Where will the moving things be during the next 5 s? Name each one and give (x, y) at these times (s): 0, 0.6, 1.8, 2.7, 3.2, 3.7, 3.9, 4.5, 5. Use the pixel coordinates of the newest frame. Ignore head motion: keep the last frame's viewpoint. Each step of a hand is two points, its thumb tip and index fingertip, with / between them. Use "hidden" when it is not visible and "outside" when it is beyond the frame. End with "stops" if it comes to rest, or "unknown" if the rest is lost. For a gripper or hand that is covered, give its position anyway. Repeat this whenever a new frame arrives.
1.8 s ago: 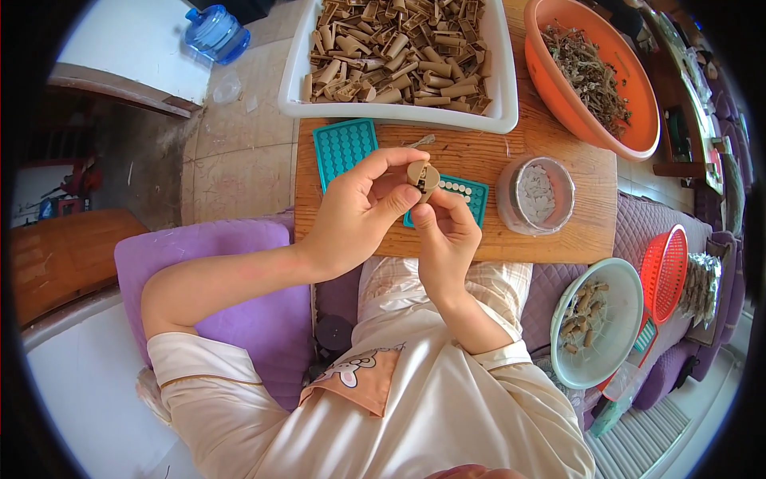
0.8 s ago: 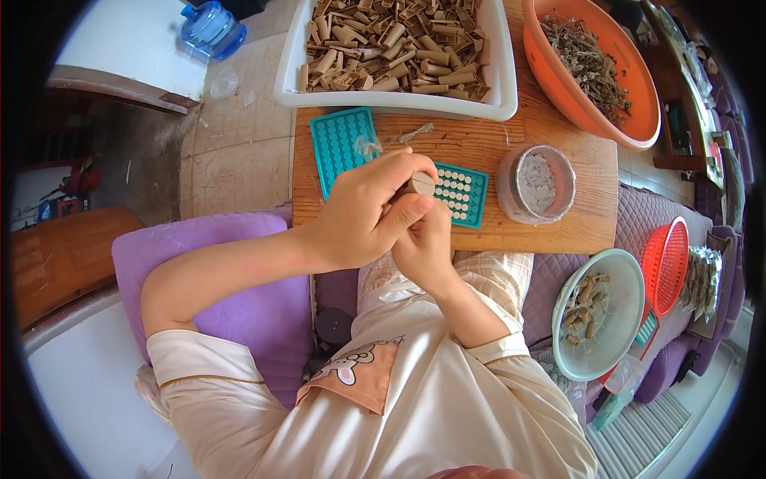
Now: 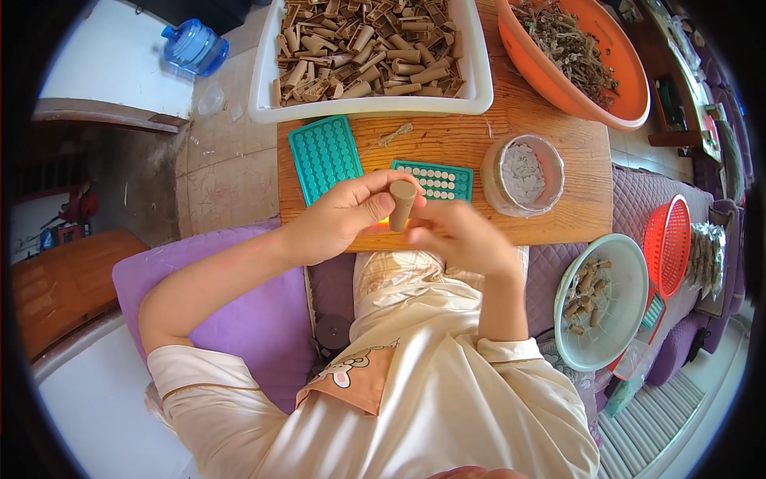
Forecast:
tan cork-shaped string light: (401, 204) (387, 186) (389, 199) (382, 190) (382, 190) (373, 187) (371, 186) (501, 160) hidden
small white plastic tab: hidden hidden (402, 184) (401, 180) (400, 178) (384, 173) hidden hidden hidden
left hand: (397, 195)/(417, 188) (378, 164)/(394, 169) (378, 177)/(401, 187) (379, 170)/(398, 180) (377, 169)/(397, 180) (364, 164)/(386, 173) (364, 163)/(385, 172) (348, 128)/(359, 130) (371, 193)/(386, 171)
right hand: (415, 232)/(412, 226) (518, 166)/(517, 159) (413, 186)/(415, 181) (400, 179)/(405, 177) (400, 181)/(402, 173) (394, 172)/(389, 164) (389, 170)/(387, 162) (525, 179)/(525, 163) (599, 290)/(606, 284)

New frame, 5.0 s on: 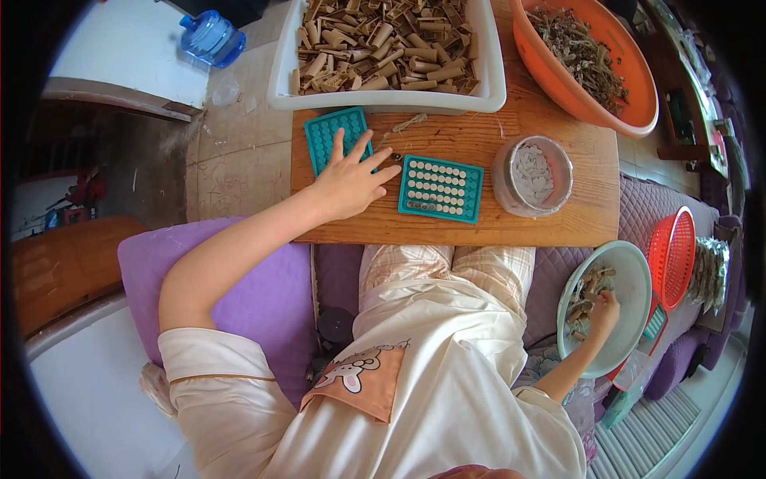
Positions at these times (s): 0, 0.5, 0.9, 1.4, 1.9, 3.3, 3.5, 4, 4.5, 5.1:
LED battery module with wire bundle: (407, 125) (407, 125) (428, 168) (404, 165) (399, 148) (409, 142) (414, 142) (418, 152) (417, 157) (392, 133)
tan plastic half shell: hidden hidden hidden (493, 93) (419, 141) (416, 142) (422, 143) (418, 149) (418, 161) (390, 135)
left hand: (381, 187)/(397, 166) (389, 185)/(397, 160) (411, 171)/(414, 151) (397, 161)/(402, 158) (393, 149)/(393, 142) (393, 142)/(390, 126) (402, 143)/(401, 110) (412, 155)/(422, 136) (414, 158)/(422, 156) (398, 139)/(411, 132)
right hand: (602, 295)/(609, 289) (528, 125)/(526, 108) (468, 88)/(472, 85) (483, 116)/(490, 107) (415, 151)/(423, 139) (407, 159)/(408, 134) (415, 156)/(412, 136) (419, 163)/(405, 149) (420, 167)/(402, 191) (409, 162)/(407, 153)

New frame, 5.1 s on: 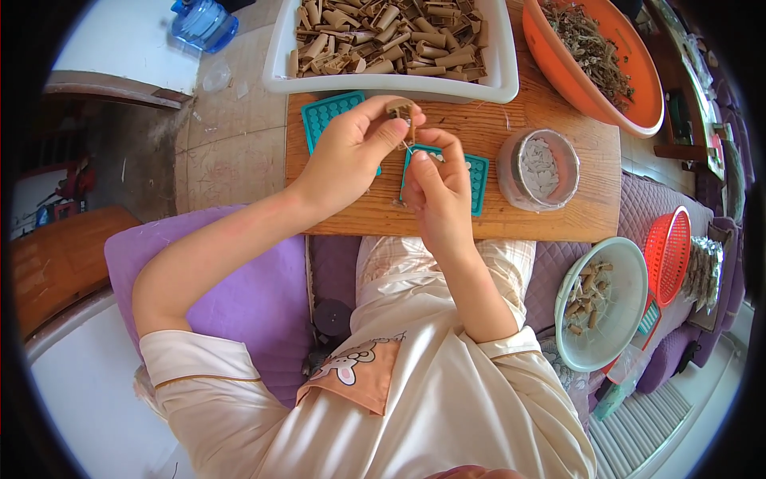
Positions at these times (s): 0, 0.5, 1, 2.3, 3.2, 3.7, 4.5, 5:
LED battery module with wire bundle: (401, 120) (389, 121) (400, 121) (430, 193) (436, 212) (423, 198) stops
tan plastic half shell: (401, 121) (396, 128) (402, 130) (429, 199) (439, 209) (428, 200) stops
left hand: (410, 126)/(423, 119) (389, 117)/(404, 113) (404, 126)/(420, 113) (432, 204)/(443, 190) (439, 231)/(450, 195) (427, 212)/(443, 195) (420, 209)/(435, 196) (422, 210)/(436, 196)
right hand: (419, 151)/(416, 141) (417, 155)/(425, 137) (412, 165)/(430, 124) (482, 174)/(489, 163) (445, 219)/(473, 225) (440, 220)/(456, 225) (474, 178)/(478, 164) (480, 193)/(494, 183)

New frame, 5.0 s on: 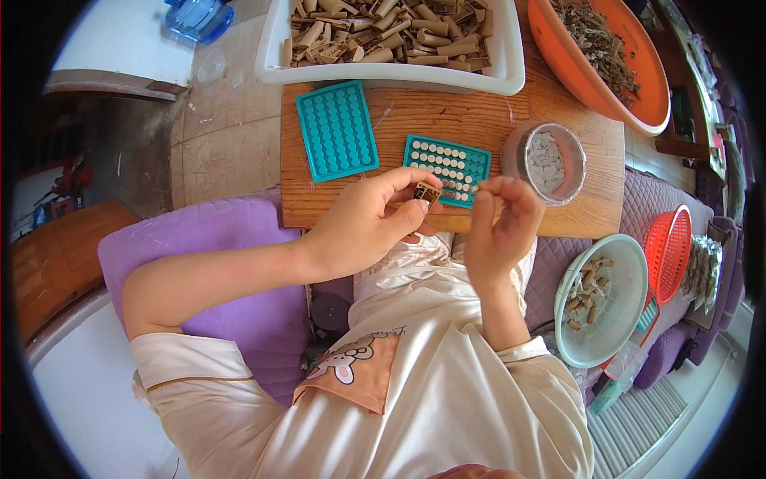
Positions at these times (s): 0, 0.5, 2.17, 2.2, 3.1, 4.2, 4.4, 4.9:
LED battery module with wire bundle: (424, 194) (420, 194) (413, 205) (412, 204) (423, 213) (412, 157) (418, 156) (428, 150)
tan plastic half shell: (426, 198) (422, 195) (413, 207) (412, 207) (421, 215) (408, 172) (413, 170) (418, 144)
tan plastic half shell: hidden hidden hidden hidden hidden (519, 76) (524, 92) (441, 146)
silver button battery: (475, 188) (428, 200) hidden hidden hidden hidden hidden hidden
left hand: (424, 207)/(439, 192) (423, 205)/(439, 192) (415, 216)/(426, 204) (415, 215)/(424, 203) (429, 223)/(433, 215) (407, 156)/(426, 144) (412, 155)/(428, 140) (421, 160)/(432, 126)
right hand: (484, 189)/(499, 179) (435, 205)/(440, 204) (432, 213)/(437, 202) (430, 213)/(434, 200) (472, 18)/(477, 11) (531, 84)/(536, 76) (529, 106)/(537, 102) (430, 175)/(435, 153)

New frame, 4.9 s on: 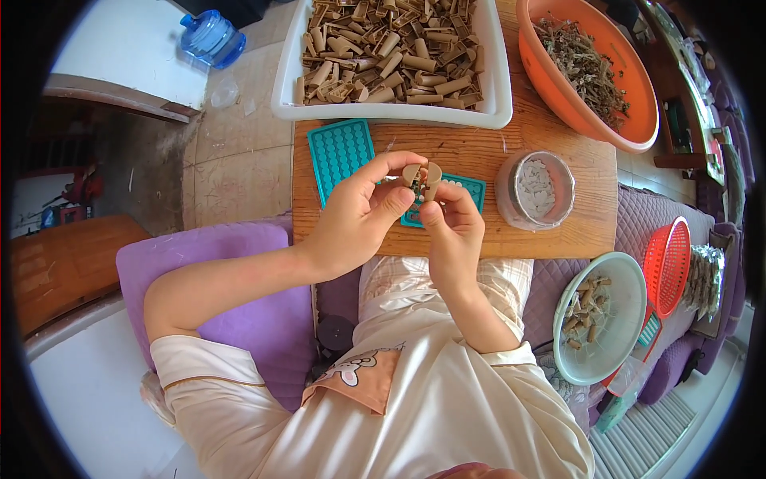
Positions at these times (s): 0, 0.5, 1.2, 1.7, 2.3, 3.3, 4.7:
tan plastic half shell: (410, 178) (417, 179) (418, 202) (388, 174) (419, 215) (414, 234) (444, 241)
tan plastic half shell: (432, 178) (432, 183) (428, 201) (395, 171) (426, 217) (420, 235) (450, 239)
left hand: (413, 192)/(423, 162) (415, 199)/(421, 161) (435, 228)/(424, 191) (413, 203)/(407, 169) (413, 222)/(440, 200) (415, 214)/(434, 226) (425, 254)/(430, 235)
right hand: (423, 205)/(427, 185) (411, 211)/(419, 195) (377, 220)/(378, 221) (472, 204)/(472, 193) (535, 182)/(536, 179) (436, 229)/(438, 223) (466, 230)/(416, 232)

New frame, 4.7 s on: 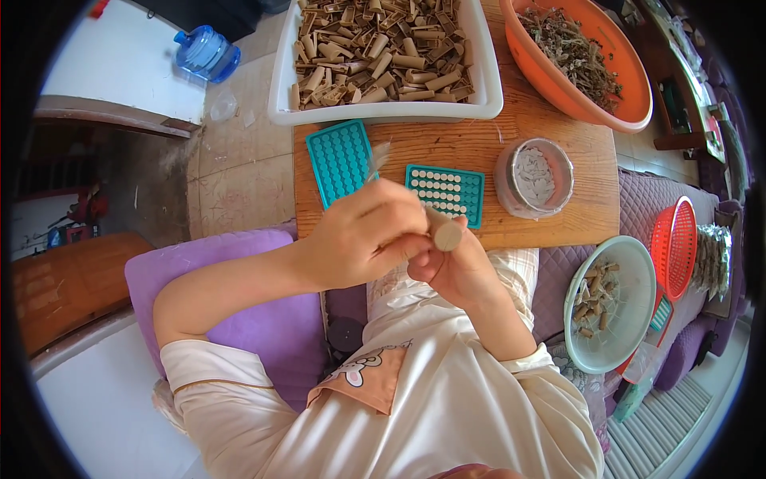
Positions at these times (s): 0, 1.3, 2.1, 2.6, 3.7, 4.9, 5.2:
tan plastic half shell: (442, 231) (473, 207) hidden hidden hidden hidden hidden
tan plastic half shell: (448, 229) (477, 209) hidden hidden hidden hidden hidden
LED battery module with wire bundle: hidden hidden hidden hidden hidden (430, 162) (426, 183)
left hand: (424, 245)/(427, 225) (435, 250)/(420, 207) (395, 251)/(390, 237) (368, 238)/(368, 229) (372, 228)/(375, 221) (400, 157)/(411, 141) (421, 201)/(423, 157)
right hand: (463, 219)/(415, 225) (492, 213)/(477, 185) (640, 175)/(643, 163) (553, 28)/(546, 22) (440, 49)/(443, 43) (436, 171)/(442, 156) (433, 192)/(438, 179)

